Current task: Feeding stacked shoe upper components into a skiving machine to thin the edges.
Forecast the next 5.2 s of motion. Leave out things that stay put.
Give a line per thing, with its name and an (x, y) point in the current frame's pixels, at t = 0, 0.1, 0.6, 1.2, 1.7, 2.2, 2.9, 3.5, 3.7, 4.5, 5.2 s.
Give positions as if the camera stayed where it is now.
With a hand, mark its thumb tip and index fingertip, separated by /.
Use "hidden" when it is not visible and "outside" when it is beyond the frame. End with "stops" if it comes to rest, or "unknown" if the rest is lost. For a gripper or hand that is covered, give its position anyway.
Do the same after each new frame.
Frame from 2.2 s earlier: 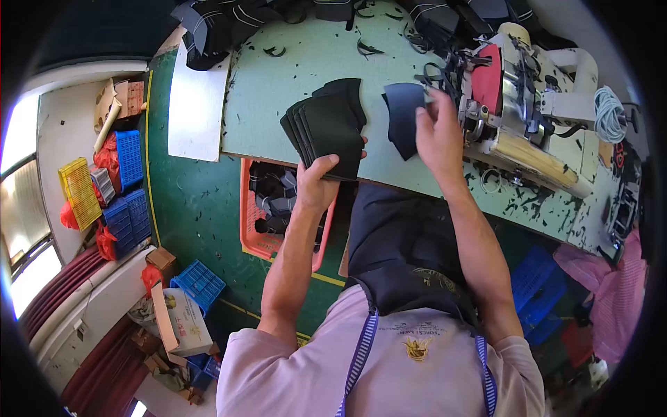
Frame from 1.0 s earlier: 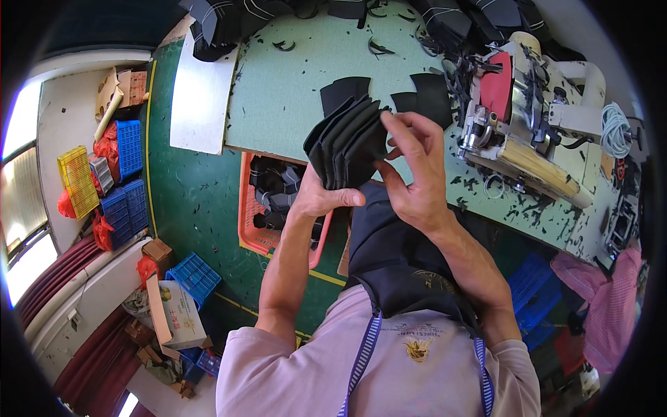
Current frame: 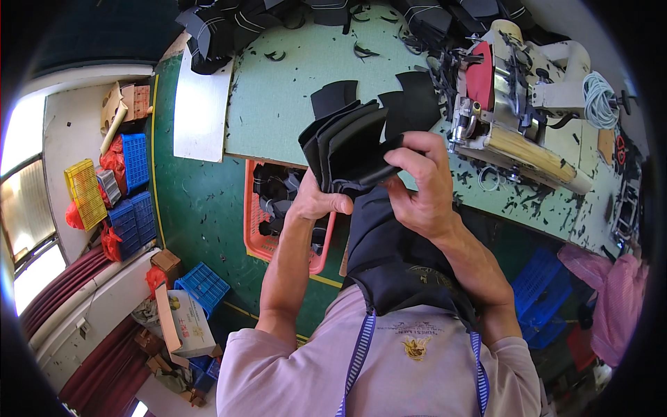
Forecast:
fanned stack of black shoe upper pieces: (342, 146) (340, 146) (353, 135) (386, 142) (392, 138) (284, 154) (333, 132) (321, 128) (300, 133) (350, 128) (343, 129)
small bunch of black shoe upper pieces: (375, 169) (378, 180) (436, 208) hidden hidden hidden hidden hidden hidden hidden hidden
left hand: (344, 213)/(351, 141) (342, 211)/(352, 140) (376, 178)/(372, 121) (370, 150)/(399, 132) (385, 146)/(399, 138) (270, 157)/(297, 141) (347, 156)/(347, 145) (326, 135)/(334, 130) (298, 144)/(318, 138) (353, 156)/(360, 141) (341, 141)/(345, 126)
right hand: (389, 169)/(387, 149) (393, 170)/(394, 154) (463, 222)/(463, 197) unknown

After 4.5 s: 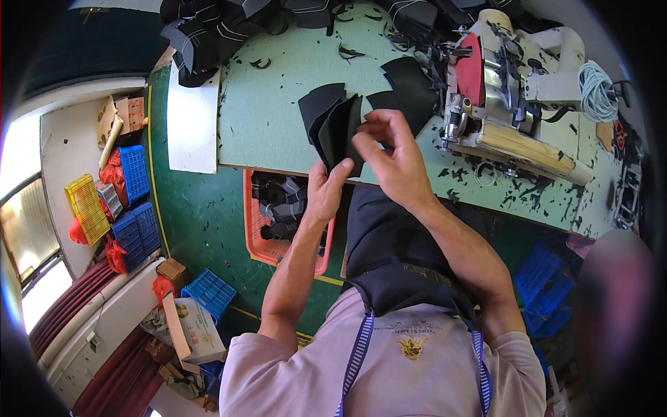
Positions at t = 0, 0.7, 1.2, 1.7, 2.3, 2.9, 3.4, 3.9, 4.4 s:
fanned stack of black shoe upper pieces: (338, 133) (332, 135) (349, 138) (355, 139) (400, 154) hidden hidden hidden hidden
pile of black shoe upper pieces: (318, 102) (318, 102) (318, 102) (318, 102) (318, 102) (318, 102) (318, 102) (335, 115) (335, 118)
left hand: (344, 161)/(350, 146) (330, 147)/(333, 131) (315, 144)/(331, 134) (335, 149)/(350, 142) (403, 171)/(400, 144) (448, 183)/(449, 160) (353, 158)/(349, 152) (335, 128)/(302, 122) (417, 15)/(398, 16)
right hand: (363, 135)/(364, 128) (361, 141)/(366, 125) (381, 144)/(390, 138) (385, 146)/(392, 141) (426, 171)/(434, 161) unknown

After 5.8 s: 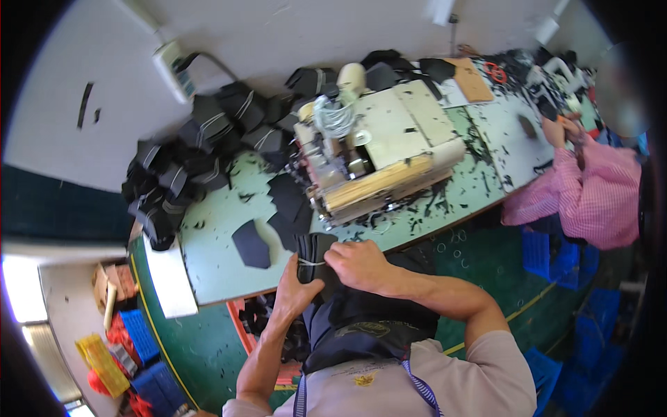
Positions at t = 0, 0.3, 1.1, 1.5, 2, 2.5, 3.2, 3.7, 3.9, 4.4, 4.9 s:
thick bundle of black shoe upper pieces: (316, 263) (324, 260) (361, 276) (323, 260) (292, 246) (261, 263) (235, 267) (239, 262) (241, 262) (226, 271) (237, 258)
white rubber band: (312, 263) (323, 263) (391, 231) hidden hidden hidden hidden hidden hidden hidden hidden
left hand: (320, 282)/(294, 254) (330, 280)/(309, 254) (342, 285)/(354, 272) (315, 269)/(321, 255) (300, 268)/(276, 246) (284, 277)/(271, 255) (236, 281)/(251, 255) (244, 277)/(260, 252) (249, 276)/(260, 257) (250, 279)/(242, 268) (261, 269)/(255, 258)
right hand: (332, 266)/(337, 262) (337, 265)/(341, 263) (379, 229)/(380, 221) (416, 203)/(418, 193) (300, 252)/(309, 232) (271, 267)/(284, 252) (291, 225)/(286, 218) (281, 230)/(284, 209) (263, 264)/(269, 248) (244, 271)/(251, 250) (256, 263)/(263, 248)

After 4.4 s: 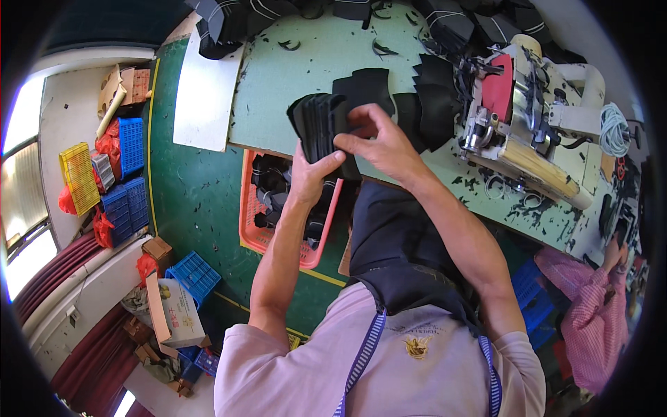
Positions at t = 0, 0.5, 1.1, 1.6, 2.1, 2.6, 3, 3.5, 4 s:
thick bundle of black shoe upper pieces: (321, 129) (350, 123) (342, 127) (328, 125) (325, 129) (331, 128) (319, 132) (344, 133) (326, 132)
left hand: (340, 153)/(328, 129) (365, 151)/(355, 129) (343, 146)/(360, 123) (329, 140)/(341, 120) (344, 157)/(334, 133) (339, 143)/(343, 124) (339, 160)/(330, 135) (351, 142)/(352, 127) (328, 135)/(336, 124)
right hand: (341, 140)/(357, 116) (366, 141)/(378, 124) (426, 121)/(433, 102) (360, 133)/(373, 123) (334, 140)/(354, 121) (358, 128)/(384, 110) (331, 140)/(353, 120) (401, 119)/(401, 114) (360, 134)/(372, 126)

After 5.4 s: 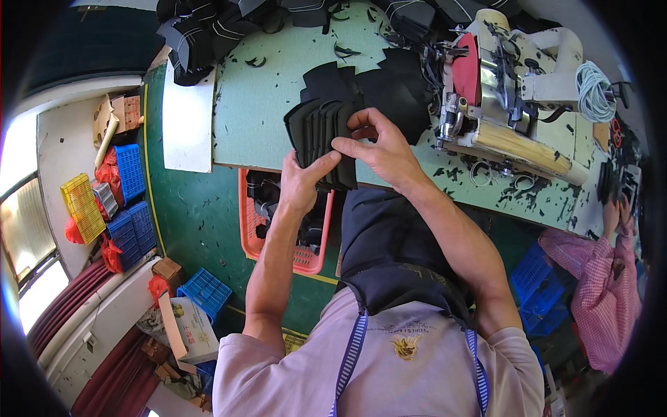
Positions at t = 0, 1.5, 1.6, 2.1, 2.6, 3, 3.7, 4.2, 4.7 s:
thick bundle of black shoe upper pieces: (321, 138) (311, 132) (317, 130) (304, 137) (310, 133) (286, 143) (308, 136) (294, 140) (305, 134)
left hand: (334, 153)/(331, 140) (321, 139)/(320, 119) (326, 139)/(326, 119) (311, 146)/(315, 138) (312, 134)/(315, 121) (278, 136)/(298, 129) (309, 133)/(308, 119) (291, 138)/(290, 127) (299, 137)/(304, 133)
right hand: (335, 144)/(349, 129) (374, 106)/(395, 85) (349, 131)/(365, 114) (313, 136)/(327, 128) (389, 98)/(406, 80) (343, 113)/(355, 104) (389, 95)/(409, 81) (337, 132)/(345, 125) (320, 137)/(335, 119)

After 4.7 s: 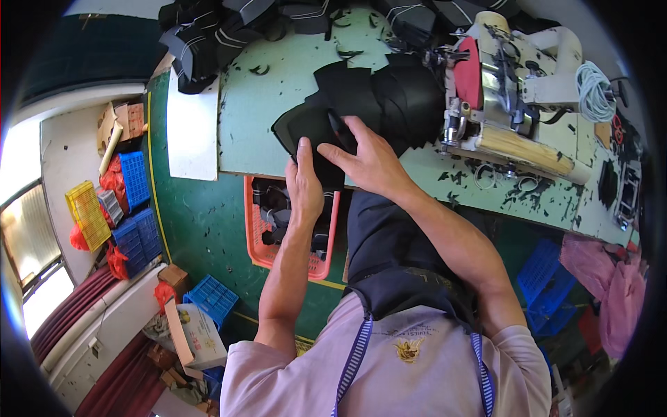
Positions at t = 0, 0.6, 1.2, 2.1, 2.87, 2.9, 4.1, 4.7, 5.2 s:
thick bundle of black shoe upper pieces: (311, 141) (297, 140) (335, 130) hidden hidden hidden hidden hidden hidden
pile of black shoe upper pieces: (344, 89) (344, 89) (344, 89) (344, 105) (321, 103) (328, 109) (405, 159) (518, 178) (522, 168)
left hand: (305, 144)/(309, 139) (290, 136)/(314, 127) (336, 145)/(337, 133) (315, 129)/(291, 136) (319, 134)/(305, 112) (319, 140)/(304, 111) (360, 110)/(378, 88) (482, 130)/(470, 115) (492, 119)/(474, 108)
right hand: (325, 144)/(340, 125) (345, 130)/(357, 118) (334, 139)/(343, 119) (368, 116)/(375, 90) (344, 120)/(362, 66) (347, 118)/(363, 62) (405, 158)/(388, 132) (494, 182)/(484, 160) (509, 170)/(499, 156)

